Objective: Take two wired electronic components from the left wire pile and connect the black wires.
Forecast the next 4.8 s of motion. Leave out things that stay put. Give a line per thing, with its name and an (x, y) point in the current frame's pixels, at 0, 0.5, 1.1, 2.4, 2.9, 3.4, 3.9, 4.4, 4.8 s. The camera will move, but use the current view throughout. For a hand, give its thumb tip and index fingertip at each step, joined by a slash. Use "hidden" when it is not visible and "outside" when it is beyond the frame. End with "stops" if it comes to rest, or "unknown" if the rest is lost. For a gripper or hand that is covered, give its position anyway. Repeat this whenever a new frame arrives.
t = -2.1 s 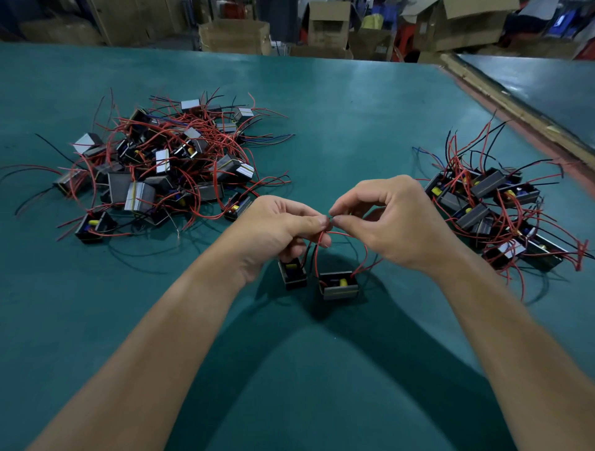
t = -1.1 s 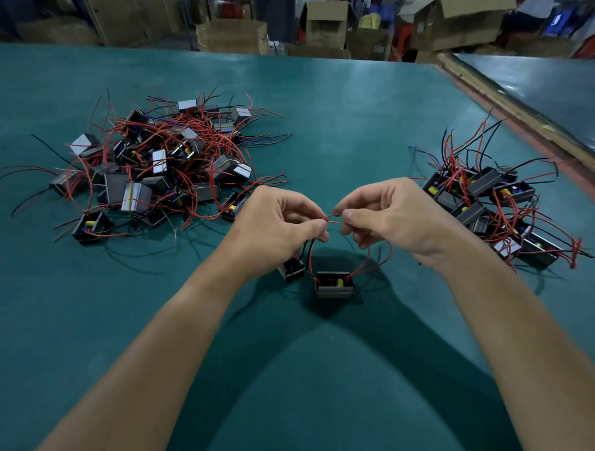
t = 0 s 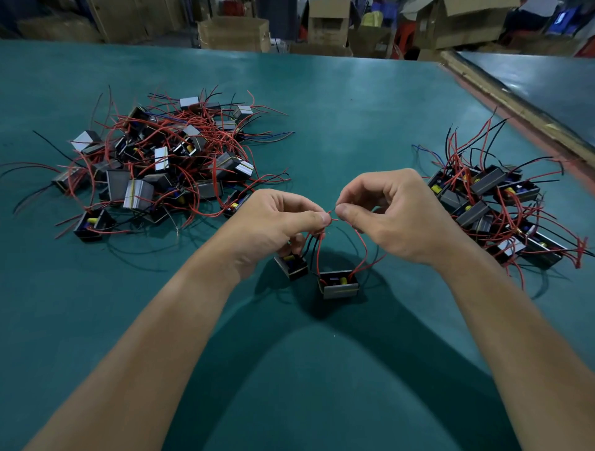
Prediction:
black wired electronic component: (292, 265) (302, 269) (294, 255) (395, 163) (422, 187) (420, 191) (416, 197) stops
black wired electronic component: (338, 285) (338, 285) hidden hidden (419, 235) (421, 232) (426, 228) stops
left hand: (327, 218)/(329, 228) (331, 216)/(331, 223) (309, 185)/(307, 204) (297, 209)/(301, 199) (269, 205)/(279, 205) (254, 177)/(210, 150) (242, 190)/(203, 149) (236, 191)/(198, 152) (263, 205)/(260, 185)
right hand: (337, 209)/(340, 216) (340, 220)/(344, 227) (303, 259)/(314, 234) (387, 172)/(410, 181) (401, 190)/(450, 156) (359, 180)/(375, 147) (323, 215)/(320, 213) (318, 219)/(313, 222) (313, 225)/(310, 227)

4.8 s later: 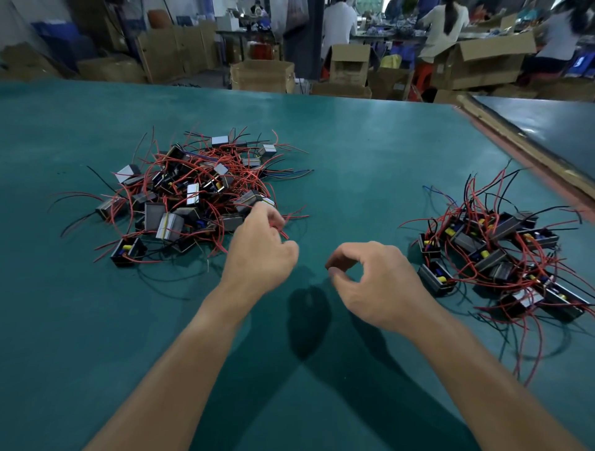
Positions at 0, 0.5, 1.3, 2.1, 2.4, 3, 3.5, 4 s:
black wired electronic component: hidden (323, 284) (332, 280) (338, 273) (331, 288) (368, 275) (365, 280) (361, 277)
black wired electronic component: hidden hidden hidden hidden hidden (329, 241) (337, 310) (306, 275)
left hand: (282, 242)/(281, 224) (275, 214)/(284, 209) (257, 237)/(256, 216) (320, 220)/(328, 212) (319, 218)/(332, 211) (267, 255)/(262, 239) (356, 293)/(354, 271) (313, 251)/(306, 245)
right hand: (329, 265)/(325, 267) (321, 279)/(321, 280) (332, 265)/(350, 282) (311, 279)/(316, 249) (318, 261)/(315, 271) (375, 216)/(362, 227) (363, 218)/(356, 231) (385, 211)/(370, 231)

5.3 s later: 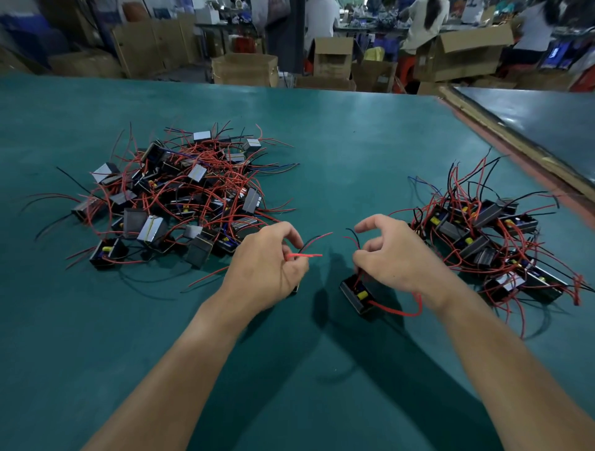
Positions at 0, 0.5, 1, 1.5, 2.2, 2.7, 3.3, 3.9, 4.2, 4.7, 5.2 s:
black wired electronic component: (358, 295) (362, 303) (367, 304) (369, 312) stops
black wired electronic component: (294, 288) (303, 280) (302, 300) (298, 298) (299, 296) (296, 298) (296, 296) (298, 299) (298, 299) (293, 299) (292, 298)
left hand: (300, 257)/(300, 251) (285, 256)/(305, 244) (317, 255)/(314, 269) (292, 252)/(318, 234) (316, 227)/(323, 226) (315, 235)/(324, 234) (321, 240)/(322, 243) (323, 245)/(324, 249) (321, 242)/(322, 246) (329, 245)/(328, 242) (332, 257)/(330, 255)
right hand: (357, 256)/(353, 232) (349, 231)/(350, 245) (361, 242)/(351, 238) (358, 246)/(337, 253) (342, 233)/(337, 253) (340, 237)/(341, 243) (339, 239)/(340, 242) (333, 249)/(329, 253) (334, 249)/(334, 257) (337, 245)/(335, 253) (336, 248)/(334, 258)

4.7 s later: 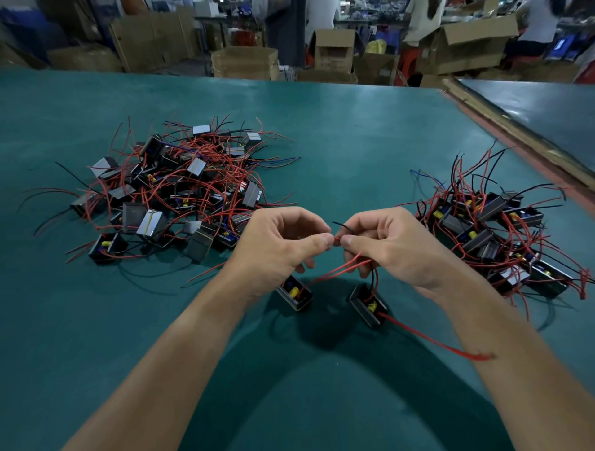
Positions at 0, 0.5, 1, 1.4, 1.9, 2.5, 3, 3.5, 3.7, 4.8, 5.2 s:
black wired electronic component: (369, 305) (369, 306) (369, 306) (369, 310) (368, 308) (370, 309) (369, 308) (370, 307) (368, 305) (364, 305) (354, 308)
black wired electronic component: (294, 293) (292, 293) (293, 293) (299, 294) (296, 292) (296, 293) (295, 292) (295, 292) (294, 292) (296, 292) (317, 303)
left hand: (330, 238)/(329, 236) (333, 251)/(330, 249) (333, 251)/(329, 248) (336, 248)/(331, 254) (335, 240)/(332, 243) (334, 233)/(334, 239) (327, 231)/(329, 237) (327, 229)/(328, 235) (321, 226)/(314, 233) (305, 234)/(305, 234) (332, 242)/(324, 242)
right hand: (338, 239)/(336, 247) (337, 241)/(335, 252) (339, 244)/(337, 254) (337, 250)/(341, 259) (336, 247)/(337, 257) (336, 246)/(340, 255) (336, 241)/(337, 250) (338, 241)/(339, 250) (340, 232)/(343, 240) (339, 229)/(345, 237) (327, 240)/(337, 238)

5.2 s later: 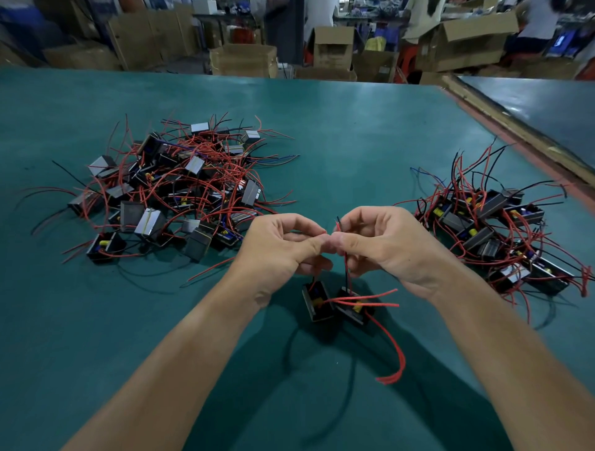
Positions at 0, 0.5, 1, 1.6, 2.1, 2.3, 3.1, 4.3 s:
left hand: (332, 240)/(324, 240) (333, 233)/(335, 231) (333, 230)/(335, 232) (337, 246)/(341, 245) (339, 250)/(342, 246) (339, 249)/(344, 247) (339, 251)/(341, 251) (334, 245)/(338, 248)
right hand: (327, 238)/(337, 236) (326, 245)/(340, 245) (342, 231)/(356, 215) (336, 232)/(334, 236) (340, 229)/(340, 236) (342, 231)/(340, 228) (341, 237)/(345, 243) (336, 236)/(339, 240)

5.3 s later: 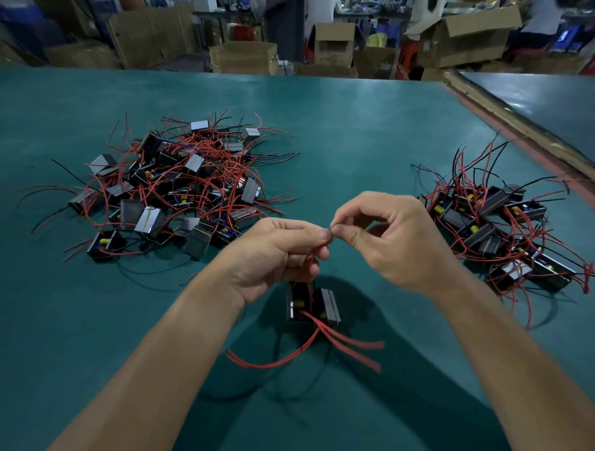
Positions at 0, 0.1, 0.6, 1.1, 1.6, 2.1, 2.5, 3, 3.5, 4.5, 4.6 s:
black wired electronic component: (299, 301) (296, 290) (295, 295) (294, 300) (293, 309) (292, 298) (293, 301) (291, 298) (293, 296) stops
left hand: (332, 239)/(333, 244) (332, 240)/(331, 245) (338, 243)/(340, 249) (335, 242)/(338, 252) (335, 250)/(341, 258) (334, 246)/(334, 252) (333, 242)/(339, 252) (330, 242)/(334, 252) stops
right hand: (333, 225)/(337, 233) (335, 222)/(341, 239) (338, 237)/(354, 254) (338, 229)/(340, 242) (334, 241)/(340, 256) (338, 234)/(341, 238) (338, 227)/(345, 250) (337, 235)/(341, 245) (334, 228)/(332, 239) (333, 243)/(334, 246) (332, 244)/(335, 248)

